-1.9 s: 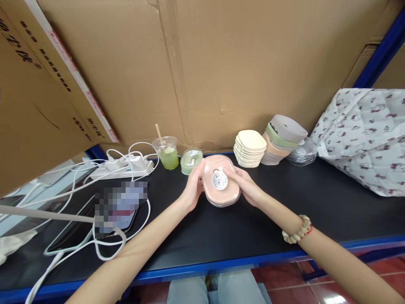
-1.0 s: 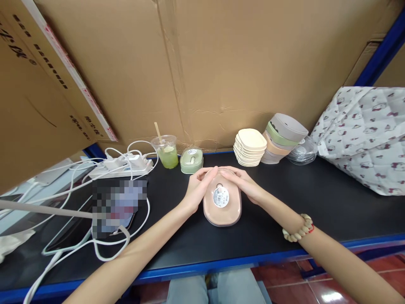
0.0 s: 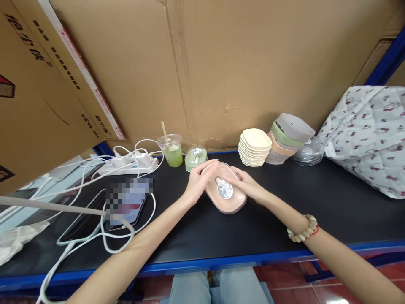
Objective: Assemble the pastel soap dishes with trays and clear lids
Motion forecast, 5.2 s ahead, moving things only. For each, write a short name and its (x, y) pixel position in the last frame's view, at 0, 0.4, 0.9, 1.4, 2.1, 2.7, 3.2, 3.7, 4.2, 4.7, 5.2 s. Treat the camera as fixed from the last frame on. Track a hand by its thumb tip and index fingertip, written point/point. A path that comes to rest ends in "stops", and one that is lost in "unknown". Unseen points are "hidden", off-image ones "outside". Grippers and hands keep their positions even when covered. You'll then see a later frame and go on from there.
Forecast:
pink soap dish: (225, 189) (222, 182) (222, 184) (223, 192) (226, 181) (225, 182) (223, 170) (217, 172) (210, 168) (222, 174) (222, 180)
clear lid with sticker: (225, 188) (222, 177) (223, 173) (228, 166) (227, 174) (226, 175) (227, 163) (222, 163) (220, 174) (223, 182) (224, 186)
left hand: (218, 164)/(219, 161) (209, 159)/(212, 165) (216, 163)/(215, 166) (216, 206)/(216, 163) (225, 195)/(214, 158) (223, 196)/(220, 170) (224, 173)/(203, 158) (221, 167)/(216, 162) (219, 165)/(217, 157) (227, 174)/(213, 161) (222, 169)/(216, 158)
right hand: (219, 178)/(220, 174) (220, 180)/(224, 161) (219, 189)/(220, 163) (224, 178)/(224, 159) (228, 187)/(223, 168) (229, 189)/(221, 171) (224, 178)/(225, 159) (227, 174)/(221, 157) (216, 189)/(225, 155) (218, 188)/(225, 165) (222, 177)/(227, 155)

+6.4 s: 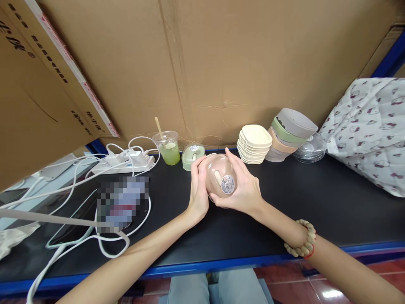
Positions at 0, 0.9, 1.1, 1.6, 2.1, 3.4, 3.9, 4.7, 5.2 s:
pink soap dish: (220, 177) (214, 174) (216, 172) hidden (220, 184) (223, 192) (223, 183) (217, 165) (218, 155)
clear lid with sticker: (223, 178) (218, 180) (220, 179) (221, 187) (224, 179) (226, 181) (223, 173) (217, 159) (218, 152)
left hand: (203, 165)/(206, 159) (214, 169)/(203, 153) (214, 172)/(204, 151) (215, 168)/(206, 157) unknown
right hand: (212, 193)/(223, 150) (216, 182)/(217, 166) (217, 184)/(219, 167) (223, 170)/(220, 161) (212, 192)/(217, 156) (217, 188)/(220, 163) (226, 165)/(228, 157) (218, 172)/(229, 151) (217, 166)/(218, 149)

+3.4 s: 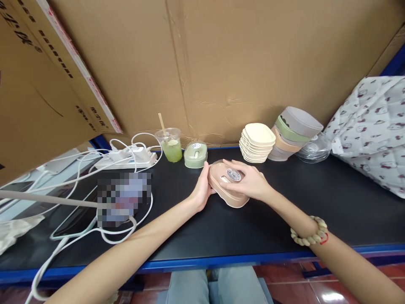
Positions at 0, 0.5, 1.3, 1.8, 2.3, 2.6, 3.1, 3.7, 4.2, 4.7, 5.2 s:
pink soap dish: (228, 185) (229, 175) (222, 159) (222, 150) (225, 152) (224, 152) (220, 152) (230, 146) stops
clear lid with sticker: (230, 176) (229, 167) (220, 155) (221, 147) (226, 148) (224, 149) (220, 149) (229, 140) stops
cream tray: (259, 133) (259, 133) (259, 133) (259, 133) (259, 133) (259, 133) (259, 133) (259, 133) (204, 151) (211, 164) (212, 158)
lavender-gray soap dish: (302, 121) (302, 121) (302, 121) (302, 121) (302, 121) (302, 121) (302, 121) (302, 121) (302, 121) (299, 118) (280, 100)
left hand: (207, 162)/(220, 165) (213, 162)/(211, 160) (203, 170)/(201, 155) (205, 169)/(205, 152) (215, 177)/(216, 162) (208, 173)/(206, 156) (208, 174)/(208, 158) (216, 167)/(219, 159) (197, 151)/(204, 146) (200, 154)/(209, 152) (202, 153)/(206, 147)
right hand: (219, 185)/(223, 161) (229, 162)/(231, 155) (221, 170)/(232, 149) (219, 164)/(221, 147) (218, 160)/(220, 147) (217, 163)/(220, 149) (217, 163)/(218, 147) (255, 143)/(252, 138) (210, 175)/(206, 156) (295, 129)/(299, 119) (269, 129)/(266, 124)

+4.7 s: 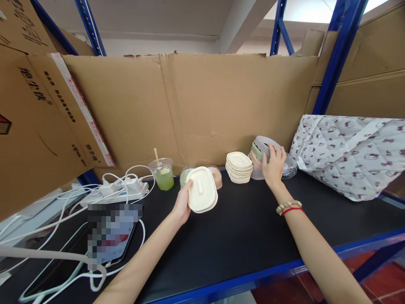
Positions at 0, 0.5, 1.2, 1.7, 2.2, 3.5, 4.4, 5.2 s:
cream tray: (202, 189) (202, 184) (197, 182) (205, 190) (206, 197) (206, 185) (209, 191) (207, 195)
lavender-gray soap dish: (266, 145) (248, 135) (197, 182) (205, 188) (206, 198) (208, 186) (208, 192) (206, 195)
clear lid with sticker: (289, 165) (289, 165) (289, 165) (289, 165) (289, 165) (234, 148) (209, 195) (206, 194)
left hand: (192, 181)/(199, 179) (193, 180)/(196, 174) (196, 176)/(192, 175) (204, 184)/(202, 183) (204, 180)/(203, 187) (197, 177)/(202, 175) (208, 189)/(201, 176) (199, 179)/(197, 178)
right hand: (264, 154)/(266, 146) (243, 157)/(241, 152) (199, 185)/(201, 179) (206, 182)/(209, 177) (221, 169)/(219, 170) (242, 158)/(246, 147) (207, 184)/(207, 175) (205, 186)/(206, 176)

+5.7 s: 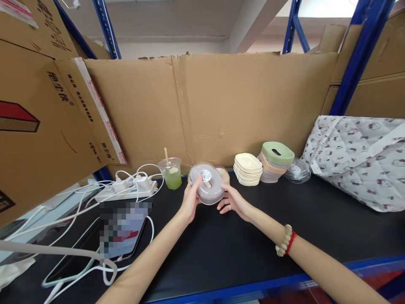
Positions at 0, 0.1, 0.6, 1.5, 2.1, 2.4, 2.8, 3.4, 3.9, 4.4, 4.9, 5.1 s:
cream tray: (208, 184) (208, 185) (219, 172) hidden hidden hidden hidden hidden hidden hidden hidden hidden
lavender-gray soap dish: (207, 184) (208, 186) (219, 173) (223, 169) stops
clear lid with sticker: (206, 179) (207, 180) (218, 169) (220, 165) stops
green soap dish: (278, 153) (278, 153) (278, 153) (277, 152) (202, 179) (205, 182) (207, 183) (198, 177) (209, 184) (207, 185) (207, 188) (208, 189)
cream tray: (249, 162) (249, 162) (249, 162) (249, 162) (249, 162) (249, 162) (248, 162) (216, 179) (211, 183) (208, 184) (207, 187) (208, 188)
left hand: (201, 177)/(204, 177) (200, 177)/(207, 178) (212, 186)/(209, 176) (219, 197)/(221, 196) (202, 180)/(201, 175) (198, 181)/(204, 178) (199, 179)/(209, 178) (198, 178)/(201, 173) (207, 182)/(211, 179) (202, 181)/(205, 180) (197, 183)/(200, 180) (199, 183)/(201, 181)
right hand: (217, 185)/(213, 188) (219, 183)/(214, 187) (224, 179)/(229, 174) (273, 160)/(272, 156) (215, 196)/(211, 183) (247, 171)/(243, 164) (250, 171)/(243, 169) (216, 197)/(212, 193) (213, 190)/(213, 182) (217, 187)/(214, 178) (294, 172)/(299, 160) (285, 175)/(294, 163)

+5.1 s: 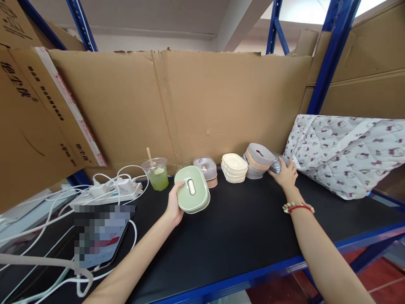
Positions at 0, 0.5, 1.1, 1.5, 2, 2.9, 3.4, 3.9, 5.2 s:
green soap dish: (192, 188) (193, 190) (194, 181) (198, 184) (195, 189) (196, 191) (198, 194) (201, 196) (199, 169)
cream tray: (191, 187) (193, 188) (194, 180) (197, 184) (194, 188) (196, 192) (197, 193) (200, 195) hidden
clear lid with sticker: (278, 164) (282, 159) (199, 172) (196, 182) (193, 192) (199, 191) (203, 189) (203, 190) (196, 168)
left hand: (184, 183)/(187, 181) (186, 183)/(190, 181) (190, 176)/(197, 176) (194, 182)/(195, 179) (194, 187)/(189, 176) (193, 180)/(185, 176) (178, 177)/(186, 178) (180, 180)/(187, 179) (203, 183)/(184, 169)
right hand: (268, 171)/(276, 159) (275, 164)/(286, 155) (202, 189)/(205, 167) (202, 185)/(207, 170) (196, 204)/(201, 183) (195, 210)/(199, 173) (197, 205)/(204, 171) (195, 204)/(202, 175) (210, 176)/(212, 166)

